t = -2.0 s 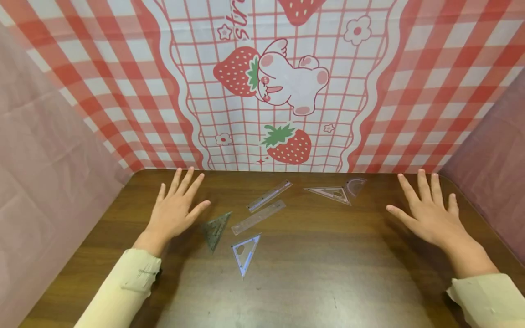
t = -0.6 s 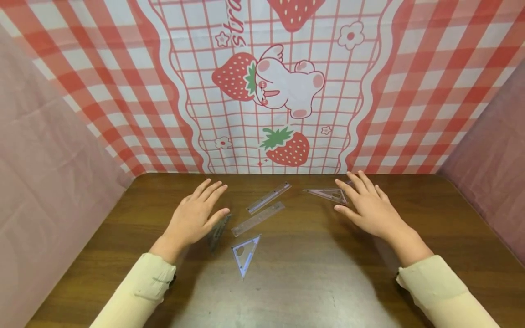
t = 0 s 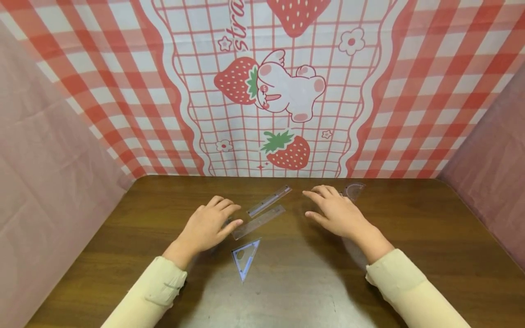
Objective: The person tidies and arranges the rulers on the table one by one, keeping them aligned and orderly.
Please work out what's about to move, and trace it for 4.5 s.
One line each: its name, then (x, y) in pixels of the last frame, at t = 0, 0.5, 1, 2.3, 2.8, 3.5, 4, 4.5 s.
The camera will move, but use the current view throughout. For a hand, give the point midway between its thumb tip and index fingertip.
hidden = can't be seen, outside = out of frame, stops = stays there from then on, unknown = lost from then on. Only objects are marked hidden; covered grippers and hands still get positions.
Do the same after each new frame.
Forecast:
left hand: (247, 214) (249, 223) (248, 228) (245, 231) (244, 228) (243, 225) (247, 222) (249, 221)
right hand: (308, 202) (291, 209) (284, 211) (283, 213) (287, 215) (291, 215) (295, 215) (298, 214)

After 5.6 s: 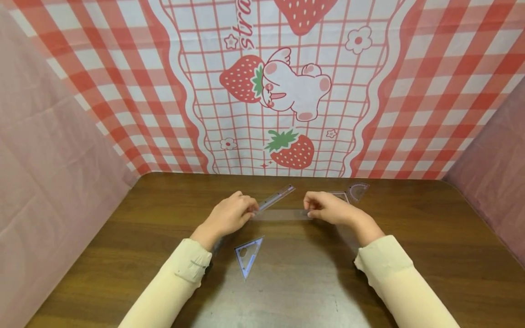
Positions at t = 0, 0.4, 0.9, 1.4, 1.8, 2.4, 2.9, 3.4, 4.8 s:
clear straight ruler: (281, 215) (287, 213) (296, 209) (307, 206) (314, 207) (316, 211) (313, 213) (312, 214) (309, 211)
left hand: (261, 213) (268, 209) (275, 207) (285, 202) (291, 202) (294, 205) (292, 208) stops
right hand: (312, 212) (319, 210) (328, 208) (339, 205) (344, 205) (346, 211) (342, 211) (342, 213) (337, 210)

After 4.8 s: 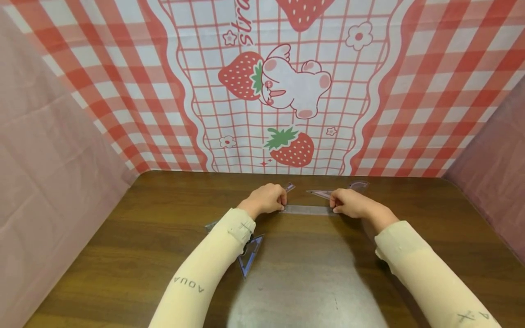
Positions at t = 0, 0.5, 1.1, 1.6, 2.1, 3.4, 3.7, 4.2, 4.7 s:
blue-edged straight ruler: (290, 188) (290, 188) (290, 188) (290, 188) (290, 188) (279, 193) stops
left hand: (289, 206) (289, 206) (287, 205) (279, 201) (270, 197) (266, 204) stops
right hand: (337, 208) (337, 208) (334, 206) (329, 201) (321, 193) (296, 186) (293, 186) (293, 189) (294, 193)

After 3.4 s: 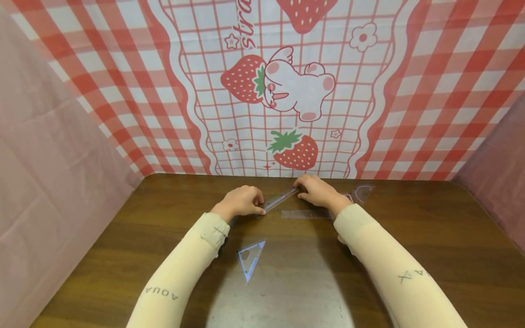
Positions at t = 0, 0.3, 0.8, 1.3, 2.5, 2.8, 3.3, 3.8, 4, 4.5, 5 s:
blue-edged straight ruler: (279, 200) (279, 199) (279, 202) (279, 201) (275, 201) (274, 201) (275, 201) (276, 202) (279, 205) (282, 209) (283, 212)
right hand: (300, 189) (296, 189) (296, 192) (298, 196) (302, 193) (302, 193) (302, 195) (303, 197) (305, 198) (307, 201) (309, 204)

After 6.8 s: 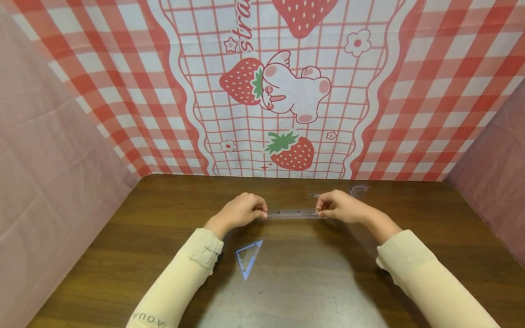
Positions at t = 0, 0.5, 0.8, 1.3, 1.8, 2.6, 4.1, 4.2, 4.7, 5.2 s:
blue-edged straight ruler: (292, 213) (301, 216) (306, 219) (309, 220) (315, 221) (317, 224) (310, 223) stops
left hand: (272, 215) (279, 216) (283, 216) (287, 221) stops
right hand: (323, 215) (330, 218) (335, 221) (341, 223) (343, 224) (343, 225) (339, 223) stops

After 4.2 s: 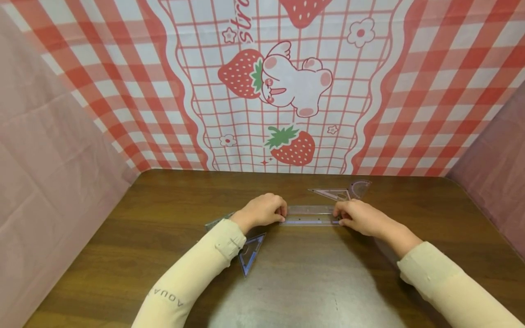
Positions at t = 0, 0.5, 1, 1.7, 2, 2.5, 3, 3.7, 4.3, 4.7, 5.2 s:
blue-edged straight ruler: (310, 220) (309, 222) (310, 224) (300, 226) stops
left hand: (290, 218) (288, 218) (288, 218) (271, 213) (258, 214) (247, 225) (241, 241) (240, 252) (246, 255) stops
right hand: (340, 219) (339, 219) (339, 219) (332, 217) (328, 217) (316, 217) (299, 219) (275, 234) (265, 242) stops

